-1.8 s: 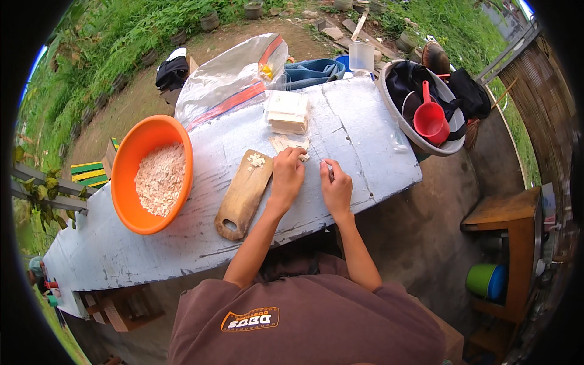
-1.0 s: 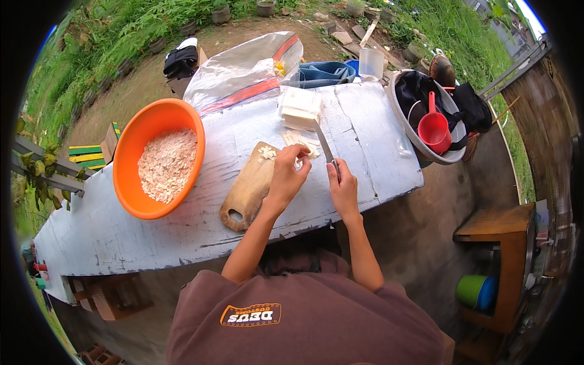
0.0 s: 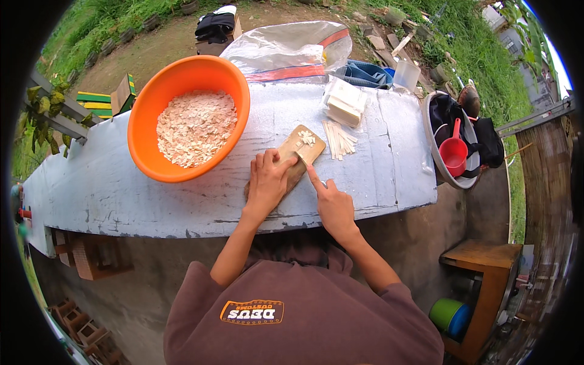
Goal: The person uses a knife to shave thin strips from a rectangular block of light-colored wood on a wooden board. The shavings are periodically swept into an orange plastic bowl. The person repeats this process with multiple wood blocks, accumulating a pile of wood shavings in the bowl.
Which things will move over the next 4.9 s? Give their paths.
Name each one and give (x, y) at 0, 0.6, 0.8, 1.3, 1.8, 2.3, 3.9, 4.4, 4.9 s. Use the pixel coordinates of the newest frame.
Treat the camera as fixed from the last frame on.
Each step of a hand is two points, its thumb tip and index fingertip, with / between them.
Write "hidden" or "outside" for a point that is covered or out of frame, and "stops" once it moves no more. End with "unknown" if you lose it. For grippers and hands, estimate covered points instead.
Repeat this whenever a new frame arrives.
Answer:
small kitchen knife: (306, 162) (298, 158) (296, 156) (294, 158) (290, 161) (288, 162) (275, 161) (272, 162) (271, 177)
thin pale strip: (296, 159) (293, 160) (291, 161) (289, 163) (285, 167) (283, 169) (273, 172) hidden hidden
left hand: (283, 172)/(293, 160) (280, 175)/(291, 163) (280, 175)/(289, 164) (277, 176)/(286, 165) (275, 178)/(283, 168) (273, 179)/(280, 170) (272, 175)/(269, 170) (271, 174)/(263, 165) (256, 174)/(256, 170)
right hand: (323, 194)/(308, 165) (315, 189)/(300, 158) (314, 188)/(298, 156) (312, 189)/(296, 157) (308, 191)/(292, 160) (308, 193)/(291, 162) (292, 189)/(279, 160) (285, 186)/(276, 161) (290, 203)/(274, 177)

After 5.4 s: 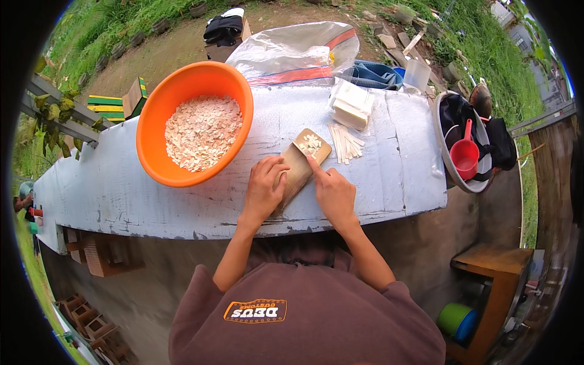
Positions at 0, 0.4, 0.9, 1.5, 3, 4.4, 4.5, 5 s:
small kitchen knife: (305, 154) (351, 148) (362, 157) (331, 154) (304, 160) (295, 163) (295, 170) (290, 171)
thin pale strip: hidden hidden hidden (304, 165) (298, 164) (293, 167) (293, 169) (290, 172)
left hand: (284, 176)/(286, 169) (321, 163)/(324, 154) (343, 156)/(344, 149) (306, 173)/(308, 166) (286, 181)/(295, 164) (284, 183)/(287, 174) stops
right hand: (318, 177)/(309, 157) (352, 163)/(353, 148) (361, 169)/(363, 154) (334, 170)/(334, 152) (321, 180)/(308, 161) (313, 182)/(298, 163) (314, 187)/(300, 168) (309, 188)/(295, 169)

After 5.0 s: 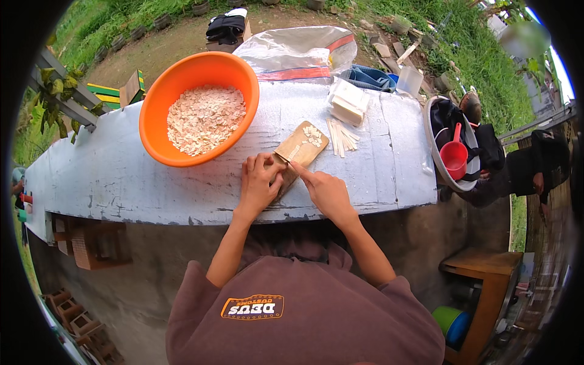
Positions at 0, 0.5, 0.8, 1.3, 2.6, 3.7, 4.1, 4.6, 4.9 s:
small kitchen knife: (288, 162) (285, 166) (279, 156) (272, 157) (300, 132) (288, 140) (309, 121) (356, 144) (356, 144)
wooden cutting board: (293, 158) (293, 158) (293, 158) (293, 155) (299, 121) (301, 117) stops
left hand: (279, 176)/(282, 168) (279, 177)/(278, 172) (279, 176)/(276, 172) (279, 176)/(274, 174) (292, 151)/(284, 132) (288, 147)/(277, 135) (292, 146)/(287, 145) (333, 141)/(337, 130) (334, 140)/(337, 135)
right hand: (306, 179)/(294, 160) (302, 183)/(290, 163) (293, 174)/(283, 154) (288, 176)/(278, 156) (311, 151)/(305, 134) (300, 158)/(292, 141) (316, 136)/(312, 123) (354, 143)/(353, 134) (354, 145)/(352, 137)

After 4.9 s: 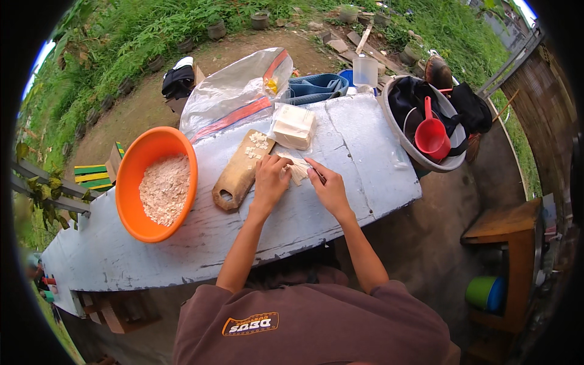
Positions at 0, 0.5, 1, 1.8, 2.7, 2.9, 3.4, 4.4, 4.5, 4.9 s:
small kitchen knife: (311, 167) (286, 173) (264, 171) (257, 169) (253, 166) (258, 174) (253, 174) (250, 177) stops
thin pale strip: (290, 166) (255, 178) (254, 174) (250, 175) (251, 171) (251, 172) (248, 173) (247, 177) stops
left hand: (290, 170)/(291, 164) (249, 179)/(245, 177) (252, 181)/(247, 182) (246, 181)/(242, 182) (245, 183)/(250, 174) (243, 184)/(248, 175) (242, 187)/(245, 179) (241, 190)/(242, 182) stops
right hand: (309, 170)/(307, 161) (279, 176)/(277, 165) (270, 182)/(266, 170) (269, 179)/(263, 169) (263, 176)/(255, 164) (268, 183)/(261, 173) (265, 185)/(258, 175) (261, 188)/(255, 178) stops

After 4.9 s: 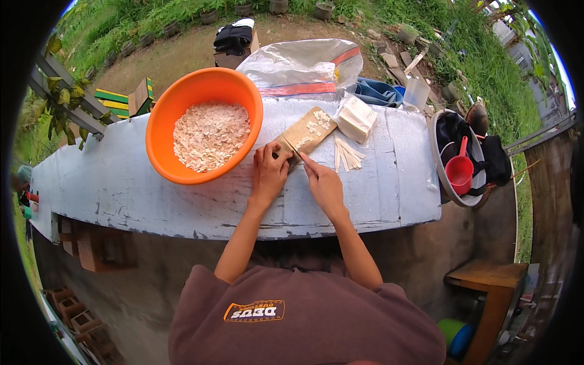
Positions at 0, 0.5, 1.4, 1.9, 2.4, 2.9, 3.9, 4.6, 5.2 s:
orange plastic bowl: (204, 126) (204, 126) (192, 120) stops
left hand: (286, 163)/(289, 155) (289, 170)/(292, 160) (239, 152)/(240, 136) (290, 161)/(287, 149) (290, 161)/(285, 158) (285, 161)/(280, 159) (283, 163)/(277, 159) (277, 174)/(270, 158) (276, 174)/(274, 164)
right hand: (306, 168)/(302, 156) (301, 161)/(297, 147) (297, 158)/(294, 144) (309, 163)/(306, 149) (302, 170)/(297, 157) (298, 171)/(293, 158) (304, 168)/(300, 154) (304, 178)/(300, 162) (306, 178)/(303, 163)

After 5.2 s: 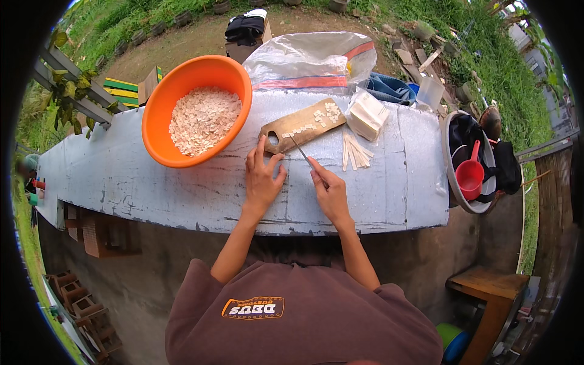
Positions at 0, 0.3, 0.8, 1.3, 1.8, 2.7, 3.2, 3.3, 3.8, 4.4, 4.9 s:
small kitchen knife: (304, 155) (305, 156) (304, 156) (308, 155) (334, 143) (268, 168) (207, 143) (210, 124) (196, 156) (207, 136) (287, 120)
wooden cutting board: (302, 126) (302, 125) (302, 125) (302, 125) (303, 126) (267, 132) (189, 147) (185, 151) (183, 152) (185, 156) (236, 140)
left hand: (282, 168)/(280, 158) (282, 167)/(281, 158) (285, 169)/(279, 162) (289, 166)/(286, 163) (310, 141)/(301, 119) (270, 172)/(236, 140) (202, 184)/(162, 160) (197, 187)/(159, 164) (193, 189)/(159, 168) (194, 193)/(161, 169) (230, 182)/(205, 156)
right hand: (312, 173)/(310, 158) (312, 174)/(310, 158) (312, 174)/(309, 159) (316, 173)/(315, 159) (338, 162)/(338, 148) (290, 185)/(278, 169) (227, 155)/(213, 144) (227, 134)/(218, 124) (215, 159)/(203, 151) (219, 143)/(214, 132) (293, 137)/(292, 123)

